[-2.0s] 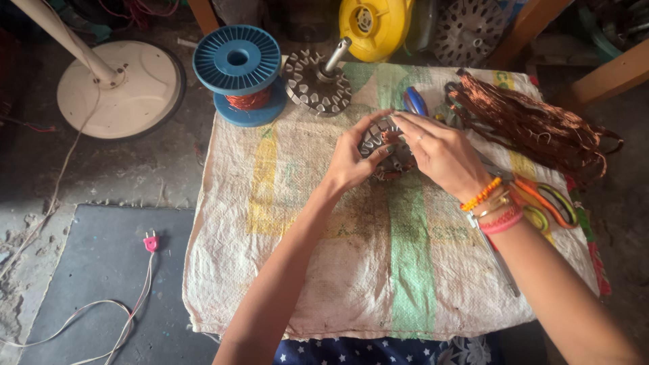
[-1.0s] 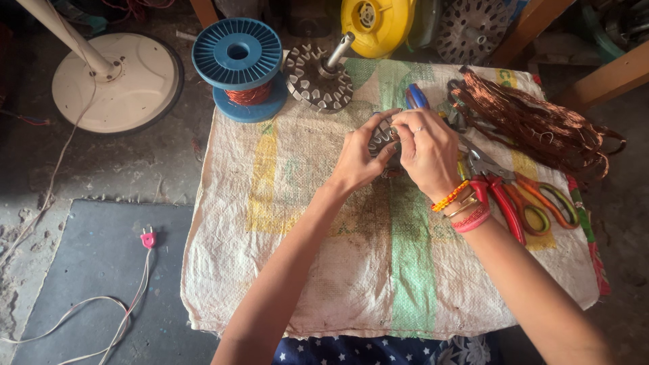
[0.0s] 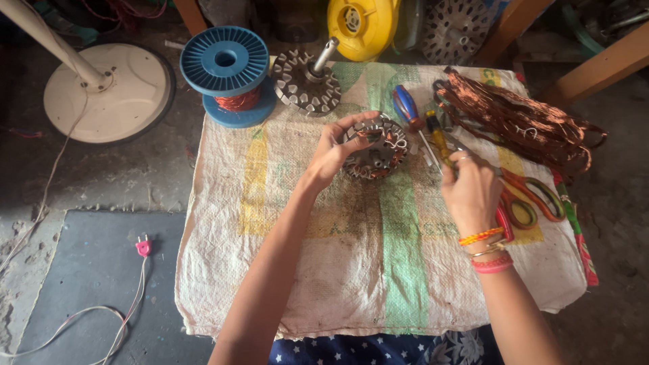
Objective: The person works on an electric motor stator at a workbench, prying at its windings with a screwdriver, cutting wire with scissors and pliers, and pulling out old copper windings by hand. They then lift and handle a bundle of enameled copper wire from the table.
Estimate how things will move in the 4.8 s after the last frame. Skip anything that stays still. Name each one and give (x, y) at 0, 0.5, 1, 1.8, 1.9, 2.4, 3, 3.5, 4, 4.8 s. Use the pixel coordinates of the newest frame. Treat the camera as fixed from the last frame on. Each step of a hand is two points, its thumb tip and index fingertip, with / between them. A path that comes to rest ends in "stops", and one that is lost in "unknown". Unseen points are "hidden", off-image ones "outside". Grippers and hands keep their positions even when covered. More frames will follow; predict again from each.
yellow-handled screwdriver: (443, 148) (517, 125) (425, 207) (409, 207) (393, 206) (383, 202) (377, 204) (388, 207) (408, 193) (428, 182)
right hand: (449, 170)/(451, 164) (487, 144)/(494, 120) (406, 187)/(414, 186) (390, 185)/(383, 175) (378, 194)/(371, 184) (369, 191)/(372, 187) (385, 209)/(357, 173) (384, 174)/(385, 164) (399, 169)/(399, 161) (410, 160)/(408, 151)

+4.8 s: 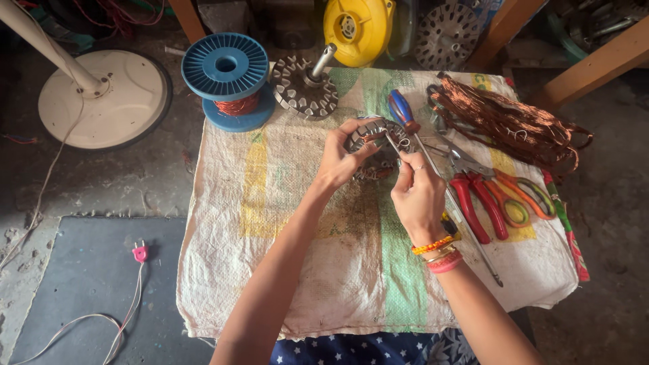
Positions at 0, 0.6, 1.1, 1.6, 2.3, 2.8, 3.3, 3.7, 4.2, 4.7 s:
yellow-handled screwdriver: (423, 185) (427, 173) (418, 171) (434, 153) (429, 159) (428, 165) (426, 164) (444, 163) (446, 178) (438, 178)
right hand: (405, 163)/(404, 154) (405, 152)/(408, 138) (394, 138)/(394, 133) (400, 129)/(396, 121) (399, 139)/(397, 132) (399, 149)/(401, 148) (398, 136)/(400, 131) (420, 151)/(414, 144) (417, 154)/(426, 140) (412, 157)/(410, 149)

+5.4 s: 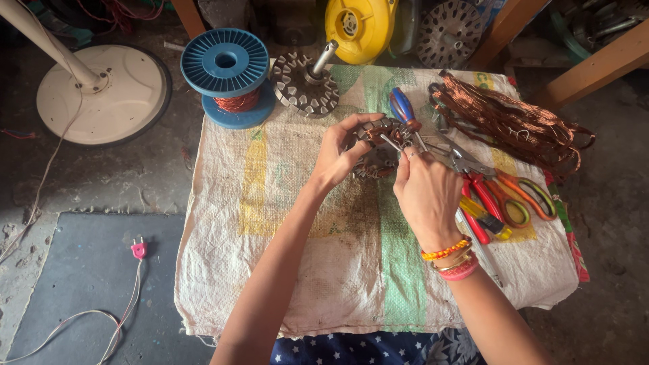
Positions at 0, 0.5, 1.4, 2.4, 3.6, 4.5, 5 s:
yellow-handled screwdriver: (443, 186) (421, 190) (462, 114) (415, 192) (425, 194) (387, 204) (403, 203)
left hand: (363, 150)/(378, 119) (381, 147)/(377, 110) (388, 153)/(384, 116) (385, 152)/(389, 116) (382, 146)/(385, 116) (377, 141)/(382, 113) (372, 142)/(379, 115)
right hand: (404, 155)/(408, 155) (393, 152)/(400, 136) (407, 125)/(407, 128) (399, 154)/(417, 117) (409, 162)/(407, 156) (384, 161)/(381, 159) (391, 160)/(390, 156)

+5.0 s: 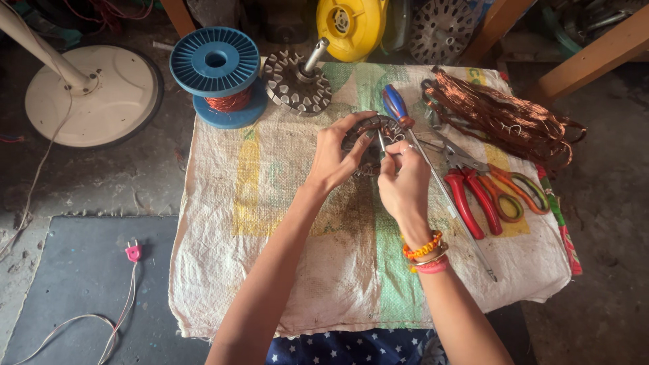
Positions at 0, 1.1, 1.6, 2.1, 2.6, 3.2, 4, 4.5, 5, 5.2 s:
yellow-handled screwdriver: (399, 200) (460, 200) (418, 206) (418, 206) (418, 206) (418, 206) (436, 205) (434, 199) (417, 192) (416, 189)
left hand: (366, 139)/(373, 112) (365, 154)/(374, 110) (374, 148)/(369, 122) (379, 144)/(370, 110) (382, 149)/(368, 108) (363, 151)/(381, 130) (359, 183)/(375, 130) (376, 137)/(370, 127) (358, 125)/(358, 125) (360, 126)/(360, 124)
right hand: (385, 157)/(385, 153) (447, 166)/(451, 160) (377, 131)/(360, 119) (392, 130)/(385, 121) (387, 126)/(388, 118) (412, 208)/(429, 187) (427, 197)/(425, 184) (414, 184)/(411, 173) (405, 182)/(399, 173) (407, 185)/(400, 176)

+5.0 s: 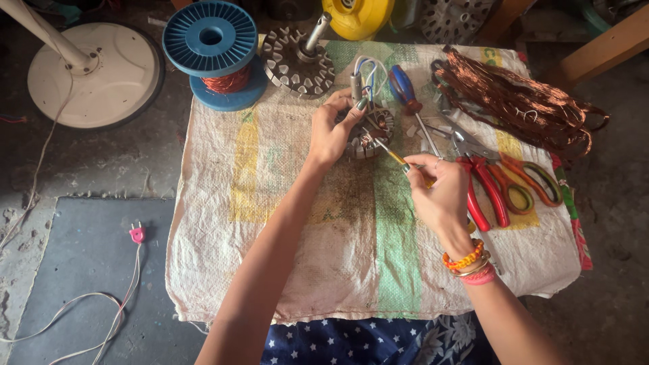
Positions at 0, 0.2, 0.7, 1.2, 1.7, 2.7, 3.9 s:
yellow-handled screwdriver: (422, 179) (422, 177) (441, 182) (416, 176) (416, 176) (413, 179) (434, 195)
left hand: (364, 109)/(364, 109) (365, 110)/(366, 108) (367, 107)/(362, 108) (371, 101)/(365, 101) (373, 106)/(358, 97) (363, 114)/(349, 78) (370, 111)/(355, 81)
right hand: (411, 169)/(405, 160) (413, 172)/(406, 163) (427, 173)/(426, 163) (406, 167)/(404, 157) (407, 169)/(402, 161) (405, 170)/(401, 161) (417, 185)/(420, 177)

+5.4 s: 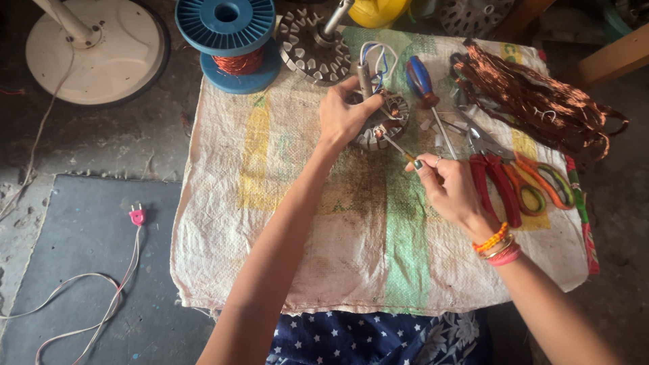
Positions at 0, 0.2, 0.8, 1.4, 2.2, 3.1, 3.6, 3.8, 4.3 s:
yellow-handled screwdriver: (431, 175) (432, 172) (420, 167) (431, 163) (451, 194) stops
orange-handled scissors: (515, 163) (515, 163) (515, 163) (515, 163) (515, 163) (522, 159) (549, 152) (441, 185) (434, 174)
left hand: (379, 99)/(365, 78) (375, 100)/(366, 85) (383, 102)/(373, 86) (386, 103)/(379, 91) (386, 108)/(376, 83) (361, 92)/(341, 67) (361, 89)/(342, 52) (344, 77)/(348, 47) (375, 98)/(389, 83)
right hand: (418, 168)/(408, 170) (417, 162)/(412, 163) (408, 162)/(404, 175) (412, 155)/(409, 149) (487, 174)/(505, 147) (537, 189)/(545, 157) (568, 214)/(586, 171) (474, 219)/(479, 177) (431, 215)/(464, 167)

